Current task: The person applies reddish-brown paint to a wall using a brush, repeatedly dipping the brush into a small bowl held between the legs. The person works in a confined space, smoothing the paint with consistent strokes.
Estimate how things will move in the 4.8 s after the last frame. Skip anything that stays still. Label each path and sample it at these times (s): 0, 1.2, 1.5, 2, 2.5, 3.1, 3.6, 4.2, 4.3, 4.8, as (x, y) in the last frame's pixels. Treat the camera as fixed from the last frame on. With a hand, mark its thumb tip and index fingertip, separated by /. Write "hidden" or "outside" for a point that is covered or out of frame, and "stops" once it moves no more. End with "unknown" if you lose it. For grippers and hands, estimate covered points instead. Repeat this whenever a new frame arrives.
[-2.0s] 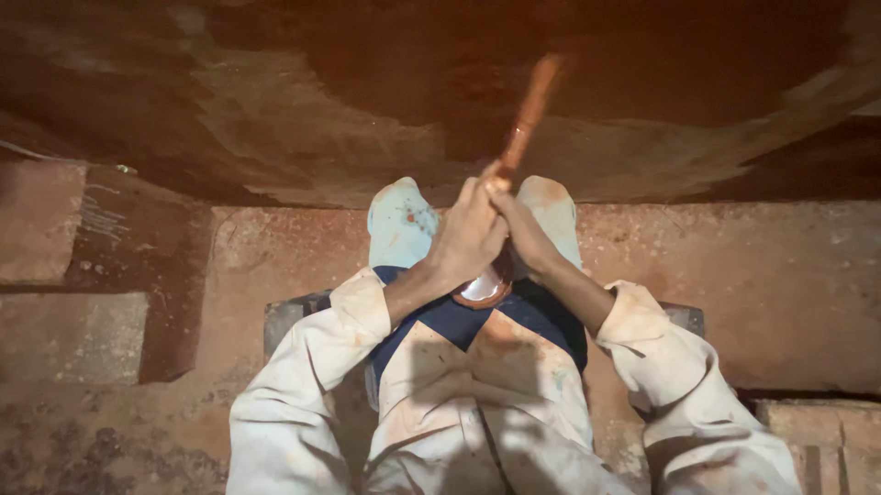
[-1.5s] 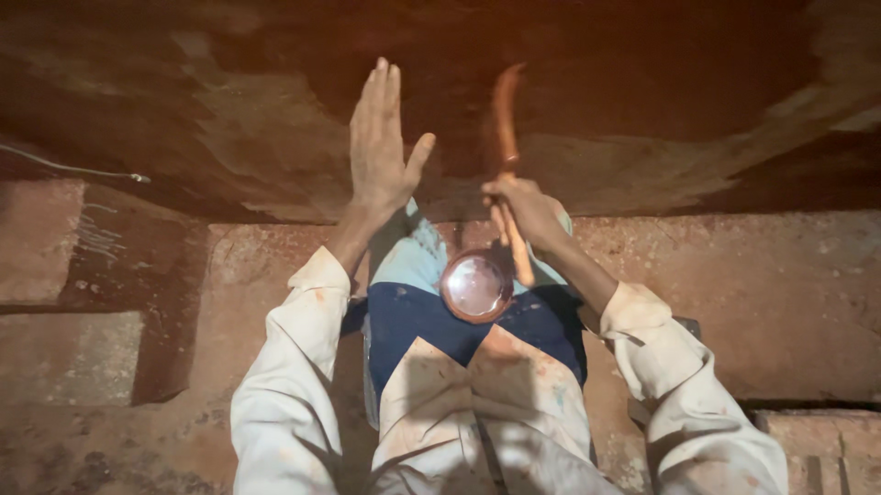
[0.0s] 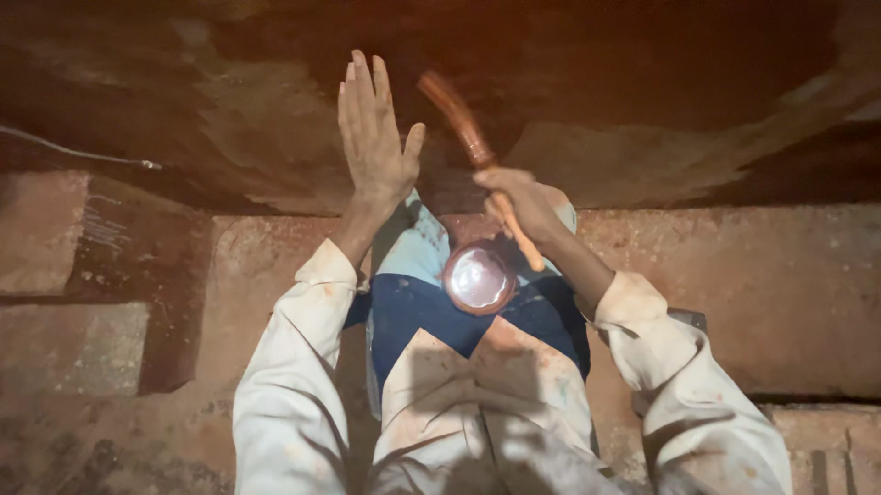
wide paintbrush with orange handle: (485, 164) (659, 109) (572, 127) (541, 134) (663, 141) (610, 134) (547, 153) (713, 121) (632, 122) (676, 129)
left hand: (424, 117)/(375, 58) (421, 121)/(373, 59) (424, 122)/(383, 63) (425, 119)/(383, 63) (445, 131)/(409, 74) (452, 133)/(416, 76) (451, 132)/(411, 76) (447, 127)/(405, 70) (447, 128)/(403, 72) (444, 126)/(398, 69)
right hand: (493, 167)/(491, 186) (643, 118)/(624, 138) (568, 133)/(559, 156) (523, 164)/(523, 161) (659, 130)/(644, 139) (594, 145)/(603, 151) (544, 176)/(538, 179) (698, 113)/(683, 121) (619, 133)/(610, 140) (654, 132)/(652, 142)

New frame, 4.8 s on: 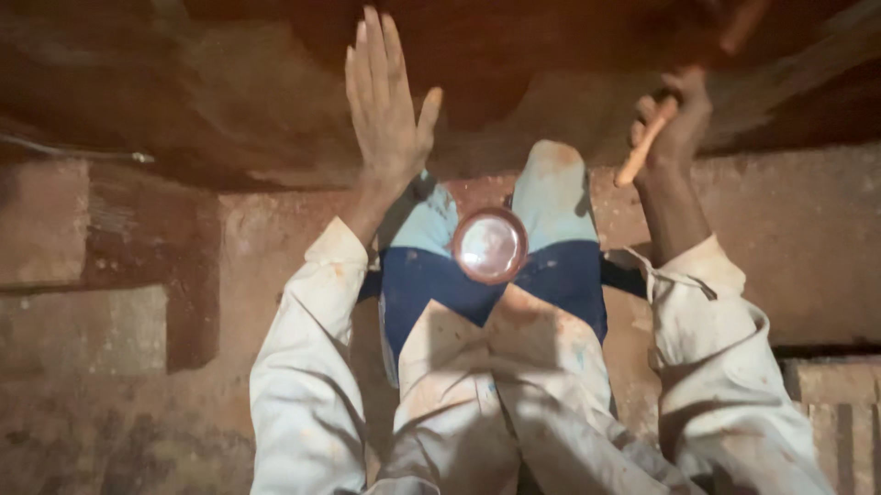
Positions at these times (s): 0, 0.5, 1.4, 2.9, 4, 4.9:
wide paintbrush with orange handle: (699, 71) (487, 142) (589, 110) (696, 76) (583, 53) (485, 108)
left hand: (440, 85)/(384, 22) (428, 85)/(368, 19) (431, 79)/(377, 16) (435, 83)/(376, 17) (439, 86)/(381, 21) (416, 71)/(354, 10)
right hand: (674, 76)/(671, 88) (490, 165)/(490, 170) (567, 116)/(566, 122) (674, 74)/(662, 92) (582, 95)/(573, 78) (489, 136)/(481, 137)

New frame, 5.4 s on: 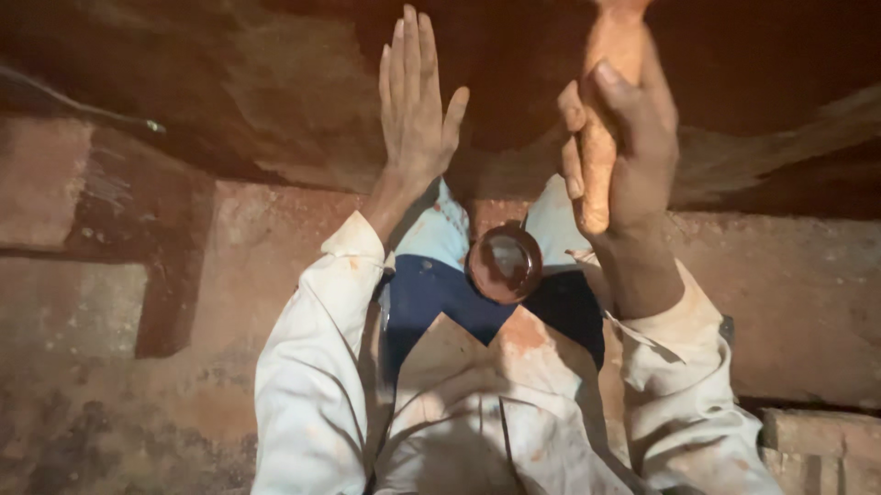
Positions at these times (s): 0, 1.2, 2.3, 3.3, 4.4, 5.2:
wide paintbrush with orange handle: (617, 41) (575, 140) (709, 128) (713, 143) (558, 151) (534, 183)
left hand: (464, 87)/(420, 23) (492, 98)/(457, 33) (467, 75)/(430, 13) (469, 85)/(431, 27) (461, 82)/(423, 22) (463, 84)/(423, 24)
right hand: (609, 80)/(591, 47) (560, 206)/(578, 148) (658, 165)/(711, 134) (659, 173)/(720, 138) (558, 218)/(569, 133) (537, 228)/(535, 160)

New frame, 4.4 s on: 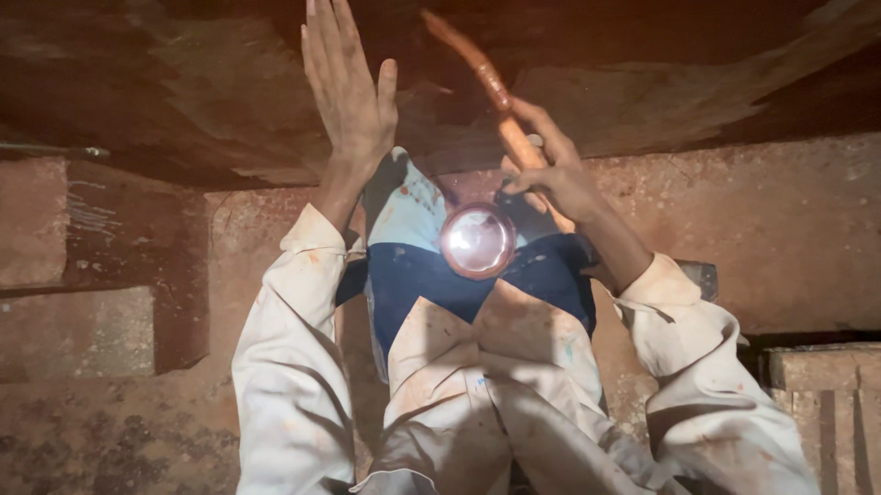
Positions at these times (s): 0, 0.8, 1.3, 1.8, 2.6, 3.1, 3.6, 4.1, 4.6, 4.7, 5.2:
wide paintbrush with orange handle: (505, 114) (491, 151) (668, 73) (629, 59) (674, 40) (644, 103) (498, 100) (658, 69) (517, 106) (499, 105) (633, 72)
right hand: (516, 185)/(515, 92) (501, 198)/(488, 126) (648, 106)/(657, 93) (583, 117)/(649, 41) (655, 102)/(649, 59) (642, 113)/(627, 101) (514, 150)/(529, 102) (633, 107)/(610, 109) (525, 140)/(509, 143) (518, 142)/(501, 150) (616, 93)/(605, 104)

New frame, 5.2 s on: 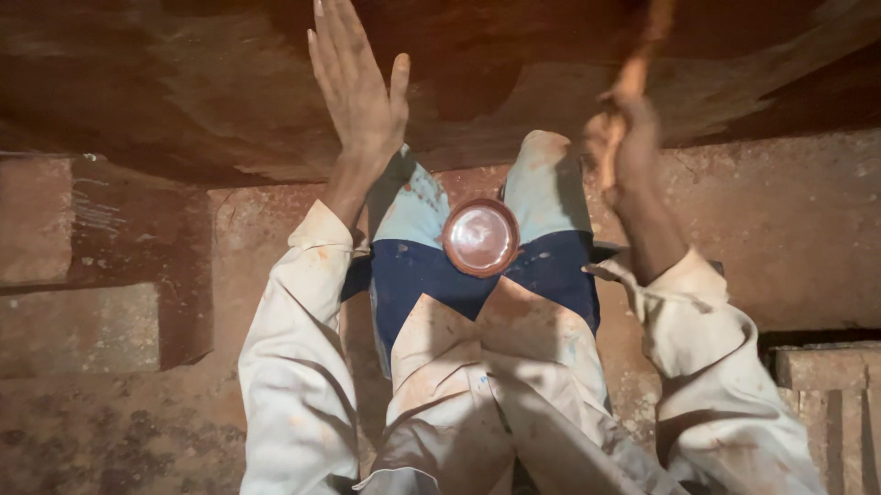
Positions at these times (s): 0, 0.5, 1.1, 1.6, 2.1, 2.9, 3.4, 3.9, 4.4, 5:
wide paintbrush with orange handle: (637, 66) (639, 76) (557, 80) (581, 77) (663, 81) (551, 263) (548, 280) (527, 249) (522, 245) (521, 246)
left hand: (405, 53)/outside (400, 51)/(336, 3) (400, 52)/(336, 5) (415, 60)/(355, 3) (426, 64)/(374, 9) (416, 145)/(417, 133) (425, 147)/(423, 134) (430, 145)/(432, 139) (437, 148)/(436, 144) (436, 150)/(436, 148)
right hand: (620, 88)/(610, 99) (622, 95)/(602, 100) (563, 119)/(534, 122) (573, 111)/(564, 112) (638, 104)/(619, 108) (580, 302)/(580, 250) (599, 337)/(578, 273) (558, 272)/(574, 256) (559, 271)/(603, 268) (560, 270)/(599, 264)

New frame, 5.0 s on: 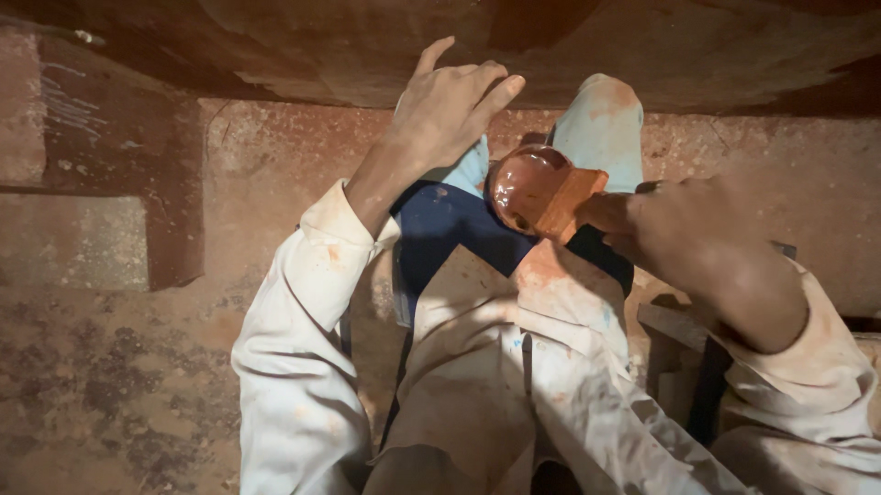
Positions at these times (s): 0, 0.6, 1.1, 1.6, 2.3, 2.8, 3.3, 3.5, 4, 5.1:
wide paintbrush with orange handle: (578, 206) (627, 212) (574, 200) (577, 201) (622, 184) outside outside outside outside (753, 39)
left hand: (512, 83)/(503, 80) (513, 83)/(501, 90) (516, 83)/(504, 78) (514, 83)/(504, 82) (497, 42)/outside outside outside outside outside outside
right hand: (620, 238)/(664, 236) (700, 269)/(675, 216) (618, 240)/(666, 230) (620, 244)/(674, 239) (638, 250)/(653, 193) outside (735, 38)/outside (575, 80)/outside (843, 88)/outside (710, 81)/(738, 51)

